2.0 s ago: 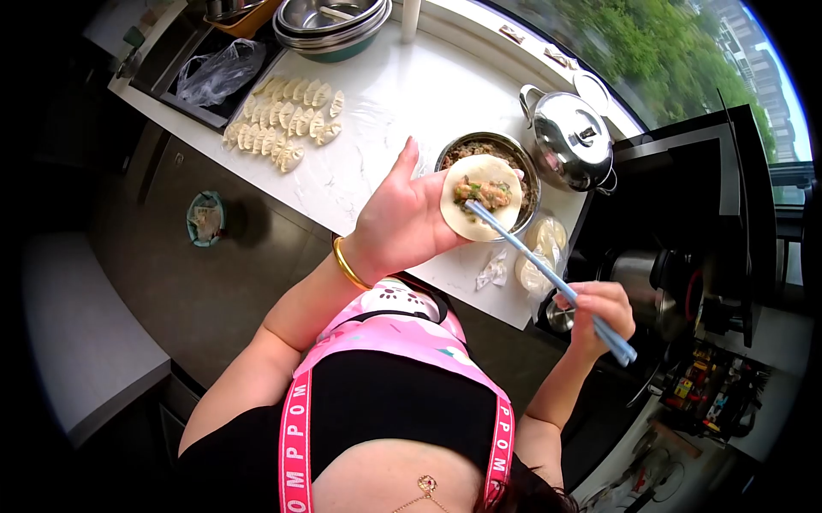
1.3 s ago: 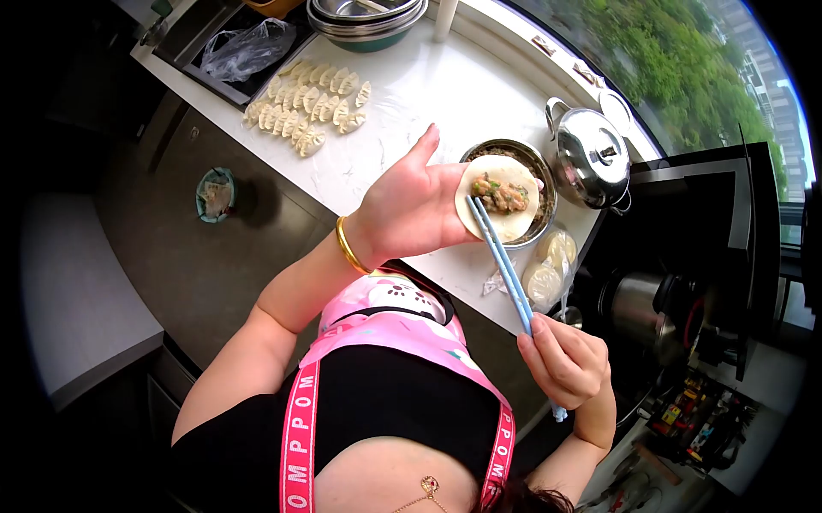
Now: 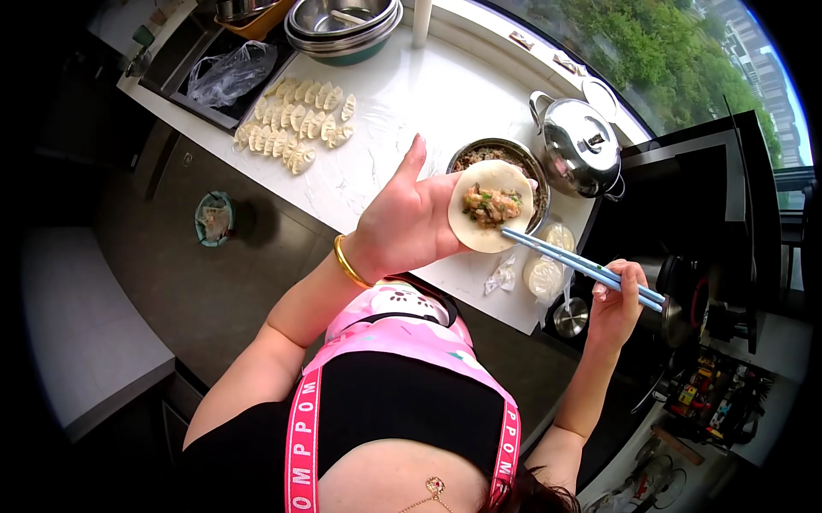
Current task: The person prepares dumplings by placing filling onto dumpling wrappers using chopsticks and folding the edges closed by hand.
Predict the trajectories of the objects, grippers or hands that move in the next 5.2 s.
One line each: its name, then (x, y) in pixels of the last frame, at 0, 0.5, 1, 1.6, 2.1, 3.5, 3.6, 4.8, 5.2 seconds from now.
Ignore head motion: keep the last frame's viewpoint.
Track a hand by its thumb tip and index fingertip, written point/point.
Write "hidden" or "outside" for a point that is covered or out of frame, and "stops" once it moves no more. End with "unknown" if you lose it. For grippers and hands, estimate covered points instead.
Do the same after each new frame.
dumpling wrapper with meat filling: (491, 205) (489, 206) (487, 206) (506, 221) (507, 217) (518, 227) (519, 227) (524, 232) (517, 231)
pair of light blue chopsticks: (582, 267) (602, 258) (565, 258) stops
right hand: (631, 267)/(615, 272) (632, 265)/(618, 265) (521, 259)/(518, 259) (506, 262)/(510, 261) (526, 220)/(539, 224) (532, 228)/(530, 223) (532, 228)/(530, 225) (532, 228)/(535, 230) (527, 232)/(526, 231)

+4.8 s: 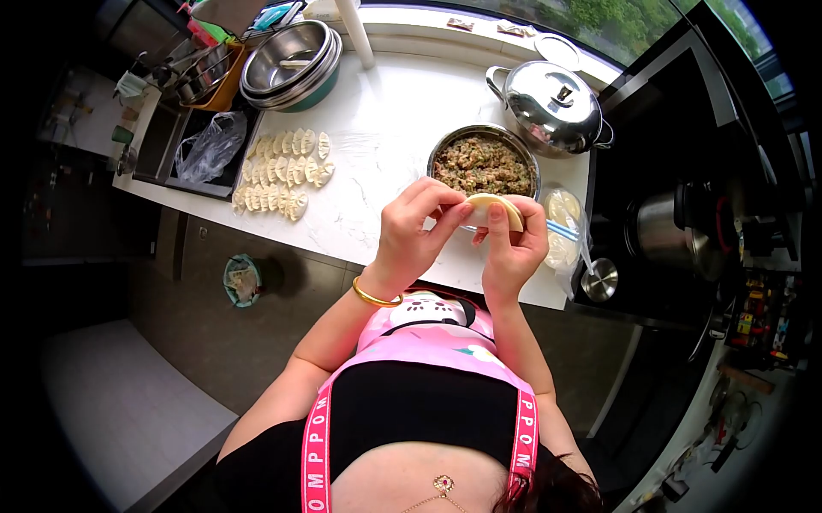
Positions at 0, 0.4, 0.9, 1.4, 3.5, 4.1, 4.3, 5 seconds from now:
dumpling wrapper with meat filling: (489, 212) (483, 213) (477, 216) (476, 217) (459, 201) (456, 197) (455, 194) (459, 201)
left hand: (465, 206)/(460, 202) (457, 210)/(454, 205) (462, 213)/(462, 208) (464, 214)/(464, 209) (447, 185)/(444, 183) (436, 176)/(435, 174) stops
right hand: (495, 205)/(501, 206) (492, 211)/(493, 210) (478, 215)/(484, 207) (476, 211)/(480, 209) (473, 207)/(481, 202) (469, 210)/(489, 188) (472, 215)/(490, 197) (491, 212)/(490, 205)

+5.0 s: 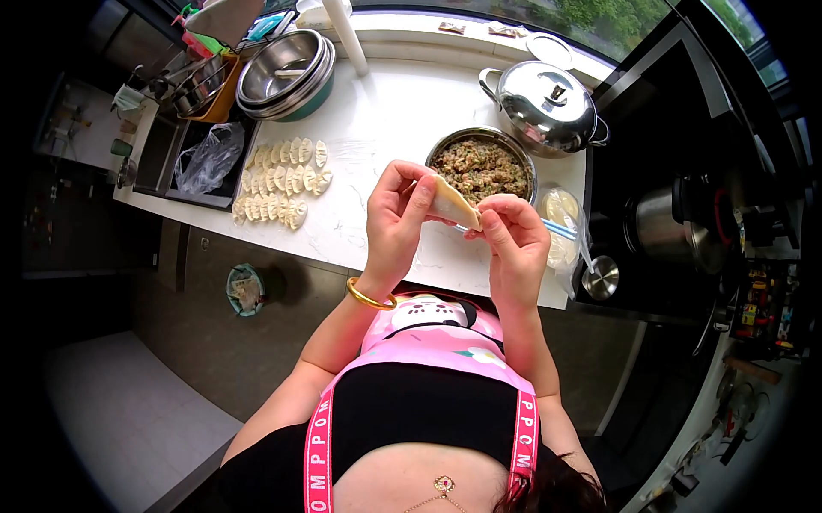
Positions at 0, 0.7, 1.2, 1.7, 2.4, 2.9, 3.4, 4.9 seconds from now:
dumpling wrapper with meat filling: (452, 205) (447, 202) (444, 198) (446, 202) (439, 222) (441, 227) (447, 225) (455, 216)
left hand: (427, 177)/(430, 180) (470, 225)/(452, 174) (464, 212)/(444, 165) (459, 212)/(435, 172) (460, 236)/(461, 200) (464, 231)/(467, 223) (458, 225)/(463, 222) (456, 213)/(456, 211)
right hand: (484, 215)/(483, 208) (480, 219)/(484, 209) (484, 226)/(485, 215) (471, 228)/(490, 210) (467, 236)/(478, 223) (467, 239)/(477, 228) (472, 238)/(488, 223) (480, 215)/(486, 212)

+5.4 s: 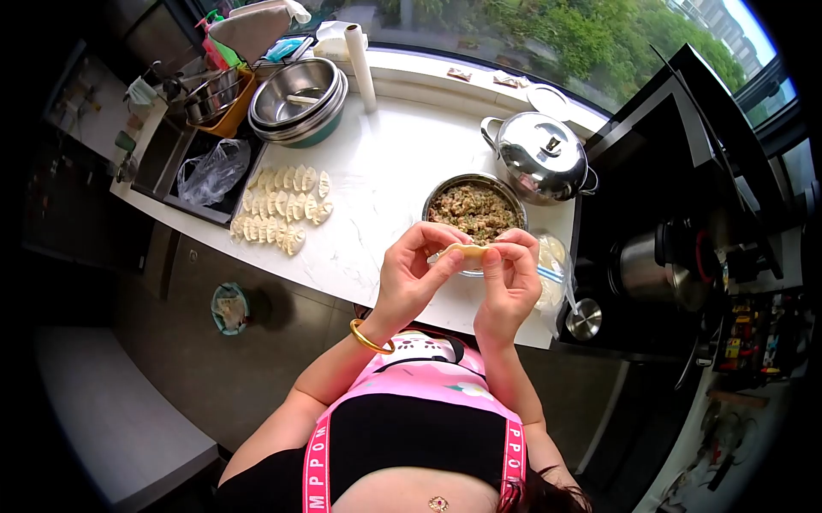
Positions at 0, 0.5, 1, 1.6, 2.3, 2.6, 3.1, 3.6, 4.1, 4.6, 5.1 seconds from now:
dumpling wrapper with meat filling: (467, 256) (471, 246) (467, 244) (468, 239) (465, 239) (463, 240) (464, 244) (461, 244) (467, 246) (460, 249) (457, 248)
left hand: (459, 257)/(457, 242) (454, 242)/(453, 222) (449, 237)/(449, 230) (436, 243)/(436, 239) (437, 234)/(434, 233) (437, 237)/(434, 235) (455, 241)/(453, 229) (449, 238)/(449, 230) (451, 240)/(455, 232) (452, 245)/(450, 229) (446, 245)/(444, 232)
right hand: (480, 253)/(485, 248) (491, 246)/(489, 247) (488, 243)/(487, 246) (496, 239)/(490, 240) (489, 239)/(487, 241) (487, 239)/(484, 243) (474, 242)/(478, 238) (461, 244)/(470, 235) (467, 244)/(474, 235) (465, 239)/(472, 237) (461, 245)/(465, 238)

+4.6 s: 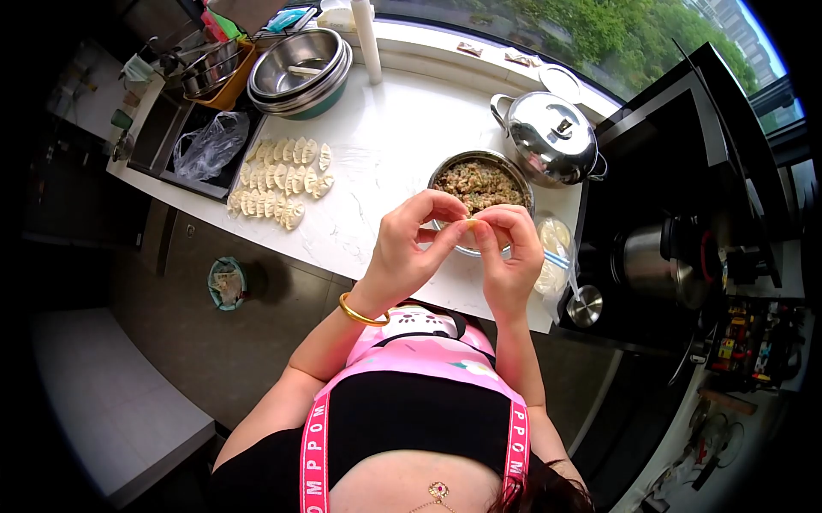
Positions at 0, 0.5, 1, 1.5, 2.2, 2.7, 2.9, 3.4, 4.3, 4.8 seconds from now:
dumpling wrapper with meat filling: (470, 232) (467, 231) (463, 229) (456, 229) (461, 228) (463, 232) (465, 234) (461, 236) (448, 239) (448, 251)
left hand: (462, 228)/(461, 210) (456, 227)/(455, 213) (453, 222)/(452, 213) (453, 225)/(444, 199) (447, 226)/(445, 220) (451, 227)/(453, 219) (452, 229)/(456, 220) (451, 234)/(452, 224) (442, 235)/(436, 206) (454, 278)/(461, 230)
right hand: (476, 222)/(484, 220) (471, 227)/(476, 221) (463, 235)/(475, 224) (460, 227)/(469, 216) (470, 219)/(479, 216) (461, 231)/(472, 226) (464, 228)/(471, 216) (467, 227)/(474, 224) (453, 234)/(460, 228) (447, 241)/(451, 239)

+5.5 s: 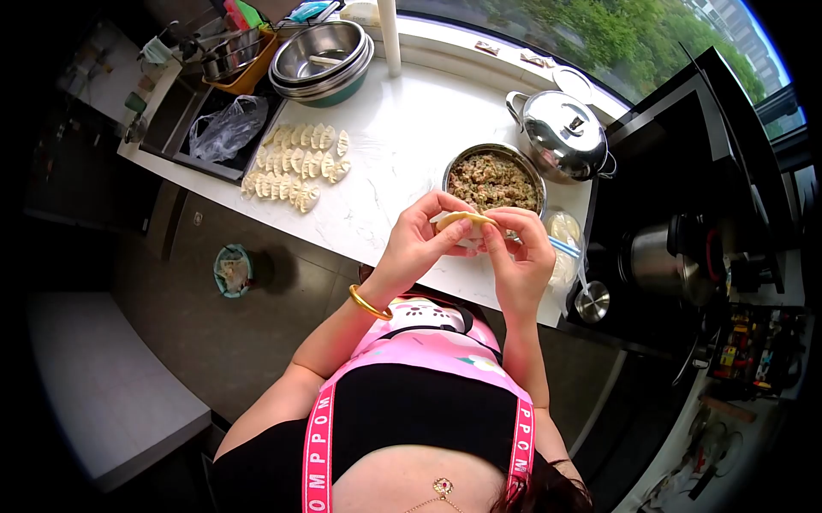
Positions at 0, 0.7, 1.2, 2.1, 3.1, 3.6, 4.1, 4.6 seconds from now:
left hand: (466, 223)/(468, 207) (457, 228)/(454, 223) (459, 230)/(464, 224) (462, 220)/(468, 202) (465, 215)/(467, 205) (466, 226)/(468, 211) (466, 230)/(464, 198) (456, 219)/(457, 193)

